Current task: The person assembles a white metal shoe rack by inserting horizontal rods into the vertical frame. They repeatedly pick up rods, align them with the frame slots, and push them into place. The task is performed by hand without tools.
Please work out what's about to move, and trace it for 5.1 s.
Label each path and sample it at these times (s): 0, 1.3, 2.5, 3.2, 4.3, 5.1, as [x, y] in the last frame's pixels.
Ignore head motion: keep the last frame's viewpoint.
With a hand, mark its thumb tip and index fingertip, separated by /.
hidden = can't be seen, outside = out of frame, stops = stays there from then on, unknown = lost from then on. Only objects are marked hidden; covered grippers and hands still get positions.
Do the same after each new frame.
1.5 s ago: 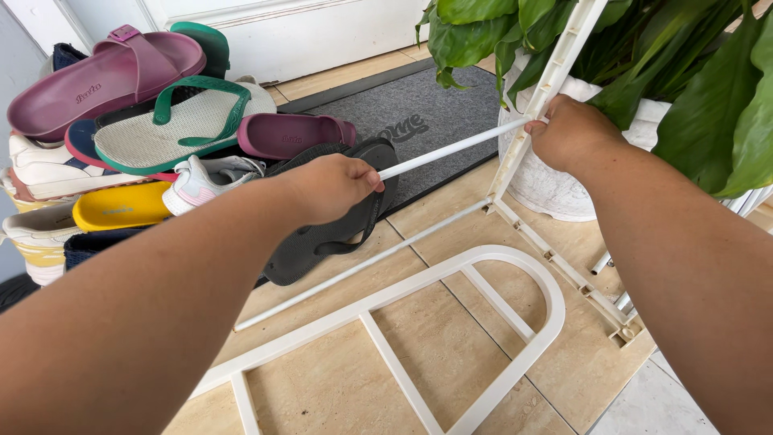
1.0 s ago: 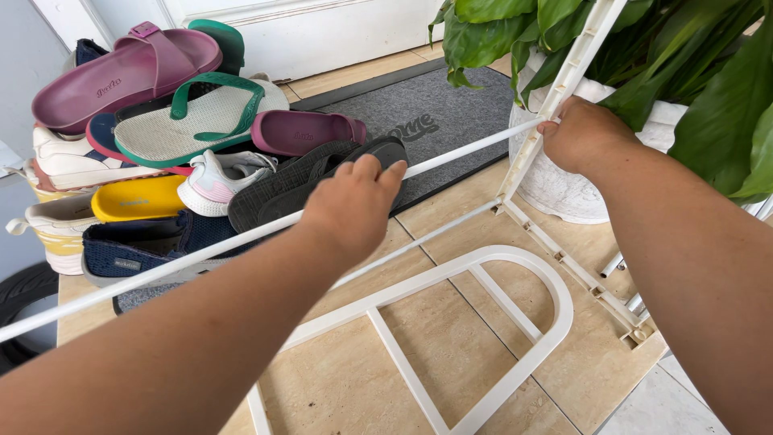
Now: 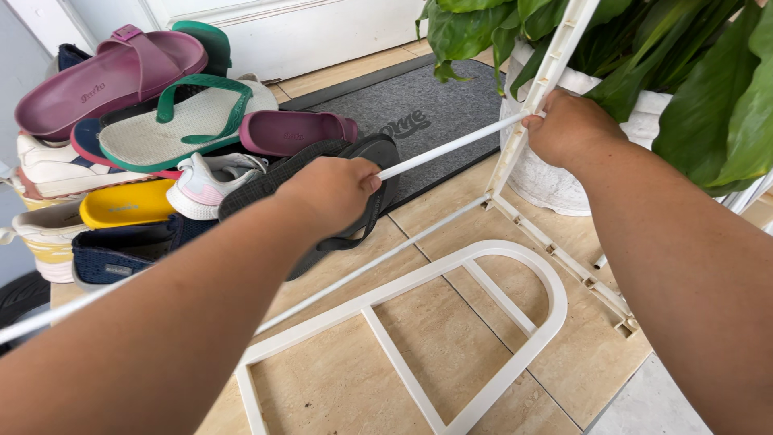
white metal rod: [384, 174] [359, 228] [753, 373] [747, 294] hidden hidden
white arched rack side frame: [546, 79] [703, 166] [703, 166] [703, 166] [703, 166] [603, 170]
left hand: [374, 184]/[380, 181] [365, 245]/[376, 218] outside outside/[632, 391] [492, 341]/[477, 304] [344, 283]/[343, 271]
right hand: [526, 123]/[539, 114] [548, 187]/[526, 150] [694, 367]/[671, 356] [700, 321]/[694, 326] [706, 289]/[703, 278] [506, 212]/[510, 196]

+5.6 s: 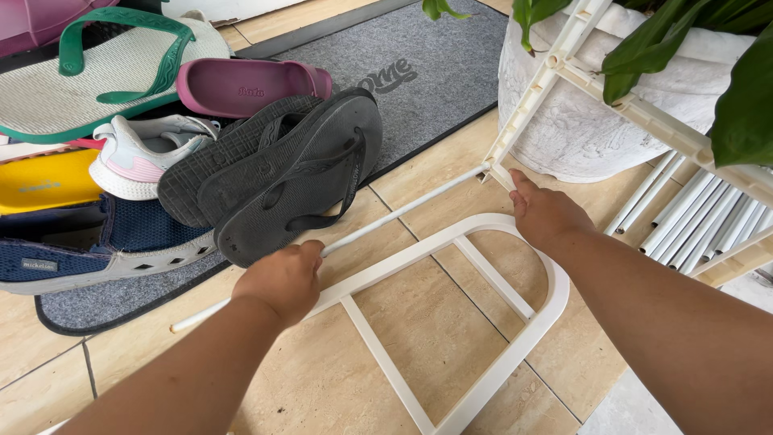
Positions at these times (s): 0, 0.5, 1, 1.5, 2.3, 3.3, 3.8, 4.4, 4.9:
white metal rod: [336, 245] [354, 263] [378, 239] [382, 228] [393, 236] [402, 222] [394, 254] [379, 274] [348, 314]
white arched rack side frame: [658, 124] [656, 121] [654, 122] [667, 123] [661, 119] [663, 116] [643, 178] [659, 133] outside
left hand: [312, 267]/[316, 263] [332, 282]/[334, 297] [362, 264]/[360, 241] [372, 237]/[369, 247] [386, 241]/[386, 251] [398, 224]/[413, 246] [400, 230]/[424, 252] [390, 255]/[413, 264] [348, 288]/[388, 277]
right hand: [516, 193]/[517, 171] [515, 195]/[515, 171] [515, 191]/[517, 173] [516, 191]/[515, 169] [512, 191]/[511, 170] [512, 190]/[517, 188] [521, 188]/[529, 191] [508, 197]/[533, 173] outside

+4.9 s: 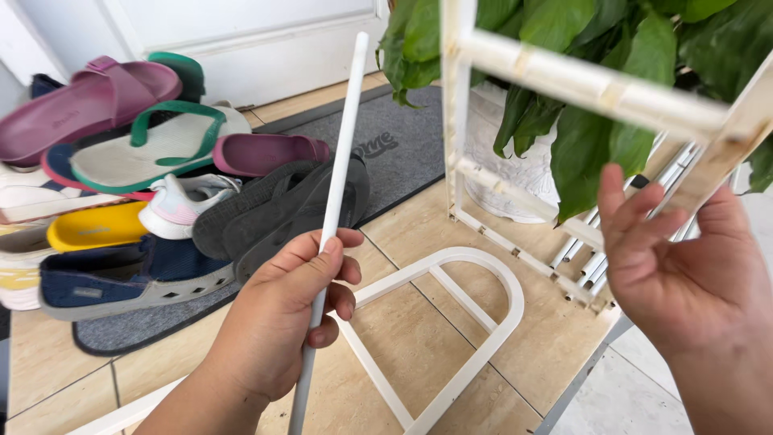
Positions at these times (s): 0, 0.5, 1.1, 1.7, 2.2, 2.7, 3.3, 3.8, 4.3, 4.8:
white metal rod: [329, 236] outside [254, 387] [516, 351] [565, 312] hidden hidden hidden hidden hidden
white arched rack side frame: [586, 85] [303, 322] [333, 355] [333, 355] [333, 355] [332, 364] [324, 373] [288, 386] [282, 392] [302, 393]
left hand: [331, 243]/[354, 244] outside [250, 430]/[248, 403] [422, 404]/[421, 398] [520, 396]/[479, 351] outside/[353, 388] outside outside outside outside
right hand: [703, 167]/[619, 181] [421, 313]/[399, 325] [385, 413]/outside [651, 295]/[624, 305] [584, 290]/[581, 295] [576, 244]/[592, 238] outside/[399, 391] outside/[385, 401] outside/[392, 400] outside/[434, 422]

